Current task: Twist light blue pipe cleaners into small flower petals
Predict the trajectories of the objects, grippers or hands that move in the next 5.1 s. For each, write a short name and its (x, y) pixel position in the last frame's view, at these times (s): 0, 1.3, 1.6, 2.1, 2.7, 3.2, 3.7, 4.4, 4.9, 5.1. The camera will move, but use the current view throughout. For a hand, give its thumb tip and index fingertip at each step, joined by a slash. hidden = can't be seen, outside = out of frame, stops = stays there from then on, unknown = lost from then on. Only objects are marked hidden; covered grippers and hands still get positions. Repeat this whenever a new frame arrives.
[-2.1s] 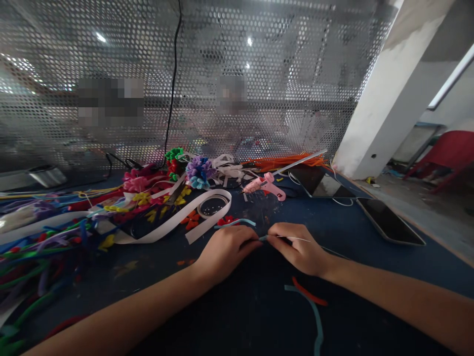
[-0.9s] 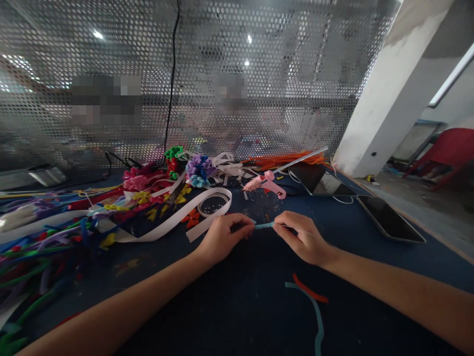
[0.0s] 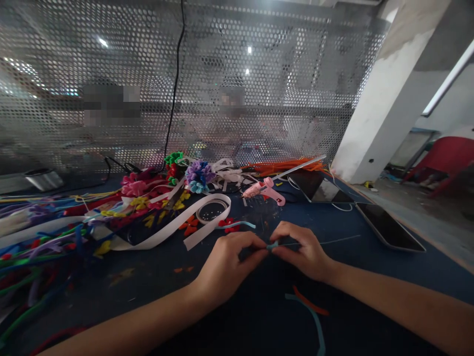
light blue pipe cleaner with thin wire stem: (272, 246) (272, 257) (272, 271) (273, 275) (279, 253) (266, 236) (274, 246) (268, 234) (268, 240) (271, 229)
left hand: (266, 250)/(267, 252) (263, 257)/(266, 266) (263, 262)/(261, 270) (265, 267)/(264, 275) (265, 268)/(266, 279) (255, 243)/(257, 250) (260, 252)/(263, 259) (260, 245)/(260, 255) stops
right hand: (273, 251)/(271, 244) (276, 256)/(276, 256) (273, 259)/(277, 262) (271, 269)/(276, 269) (271, 270)/(278, 264) (269, 281)/(283, 279) (284, 262)/(273, 258) (283, 252)/(270, 247) (277, 249)/(268, 247) (277, 249)/(269, 247)

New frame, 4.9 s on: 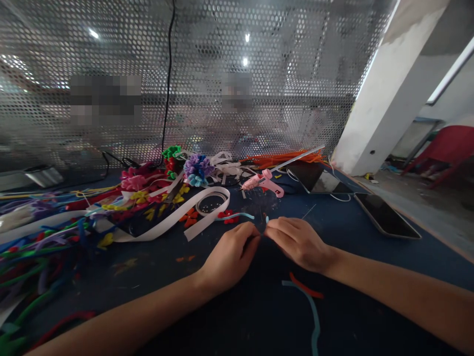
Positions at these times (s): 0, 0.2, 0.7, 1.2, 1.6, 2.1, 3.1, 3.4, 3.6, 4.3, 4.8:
light blue pipe cleaner with thin wire stem: (264, 229) (267, 218) (267, 221) (265, 219) (267, 228) (267, 238) (271, 241) (272, 242) (272, 242) (271, 231) (265, 223)
left hand: (257, 237)/(258, 245) (257, 237)/(259, 245) (258, 237)/(259, 243) (253, 233)/(256, 235) (261, 234)/(262, 241) (263, 235)/(262, 243) (263, 234)/(262, 242) (263, 233)/(261, 245) (263, 234)/(260, 245) (261, 236)/(266, 235) (258, 244)/(256, 246)

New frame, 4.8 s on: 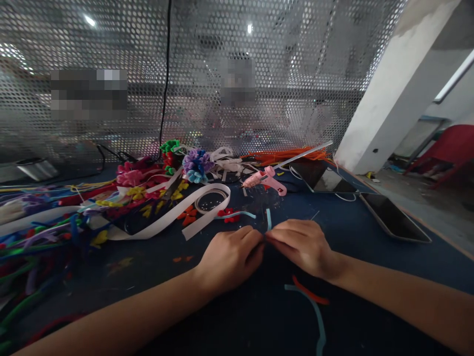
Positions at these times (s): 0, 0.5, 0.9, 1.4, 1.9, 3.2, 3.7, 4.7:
light blue pipe cleaner with thin wire stem: (268, 224) (265, 227) (263, 231) (265, 244) (270, 253) (271, 228) (263, 219) (269, 248)
left hand: (260, 247)/(258, 248) (259, 244)/(260, 246) (260, 245)/(259, 248) (260, 246)/(255, 255) (262, 246)/(260, 255) (258, 237)/(260, 245) (258, 234)/(257, 244) (258, 250)/(260, 259)
right hand: (273, 241)/(266, 238) (274, 241)/(265, 237) (274, 241)/(265, 240) (271, 247)/(265, 245) (271, 249)/(272, 252) (276, 235)/(272, 235) (277, 238)/(265, 228) (280, 243)/(271, 248)

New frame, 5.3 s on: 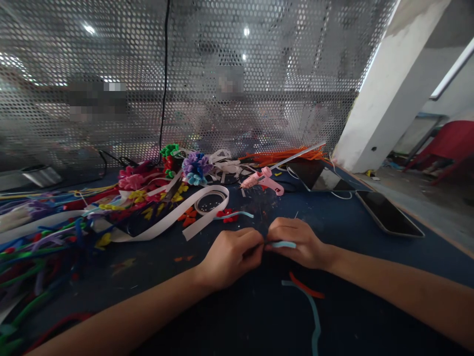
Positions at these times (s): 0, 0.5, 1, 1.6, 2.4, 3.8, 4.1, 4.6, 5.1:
light blue pipe cleaner with thin wire stem: (277, 244) (273, 231) (269, 219) (259, 225) (266, 249) (260, 222) (266, 237) (274, 235) (268, 232)
left hand: (257, 246)/(259, 256) (255, 236)/(256, 245) (254, 234)/(256, 242) (255, 236)/(256, 245) (257, 241)/(259, 249) (256, 236)/(256, 246) (258, 240)/(260, 249) stops
right hand: (269, 248)/(268, 249) (268, 238)/(272, 236) (272, 232)/(263, 230) (272, 234)/(259, 231) (268, 245)/(265, 241) (273, 237)/(258, 230) (274, 236)/(261, 238) (267, 242)/(264, 245) (269, 226)/(280, 224)

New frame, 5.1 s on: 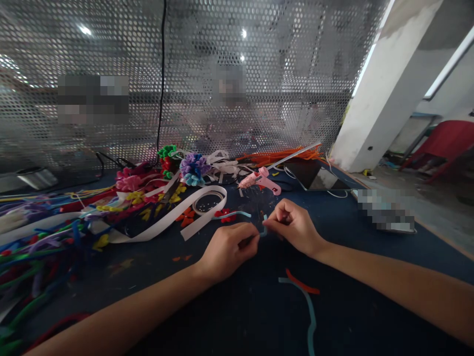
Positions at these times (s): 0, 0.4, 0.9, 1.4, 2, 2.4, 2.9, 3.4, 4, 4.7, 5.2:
light blue pipe cleaner with thin wire stem: (264, 230) (259, 233) (261, 234) (268, 240) (265, 228) (259, 229) (260, 232) (262, 233) (268, 233) (265, 232) (259, 229)
right hand: (265, 224)/(276, 223) (265, 239)/(256, 235) (270, 235)/(261, 241) (265, 244)/(265, 236) (264, 230)/(268, 227) (263, 229)/(264, 228) (270, 237)/(258, 239) (266, 236)/(260, 234) (270, 235)/(265, 240) (267, 224)/(271, 225) (272, 233)/(259, 235)

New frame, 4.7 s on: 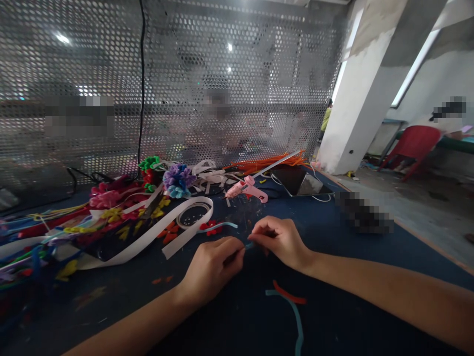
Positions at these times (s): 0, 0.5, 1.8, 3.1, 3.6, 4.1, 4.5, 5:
left hand: (240, 249)/(242, 259) (239, 248)/(237, 259) (238, 246)/(239, 252) (239, 247)/(240, 255) (240, 248)/(241, 256) (235, 242)/(235, 251) (238, 246)/(237, 255) (237, 247)/(237, 255)
right hand: (251, 238)/(255, 238) (256, 246)/(243, 250) (252, 245)/(245, 243) (251, 248)/(246, 252) (250, 241)/(252, 231) (252, 249)/(245, 244) (258, 243)/(247, 247) (252, 251)/(249, 252)

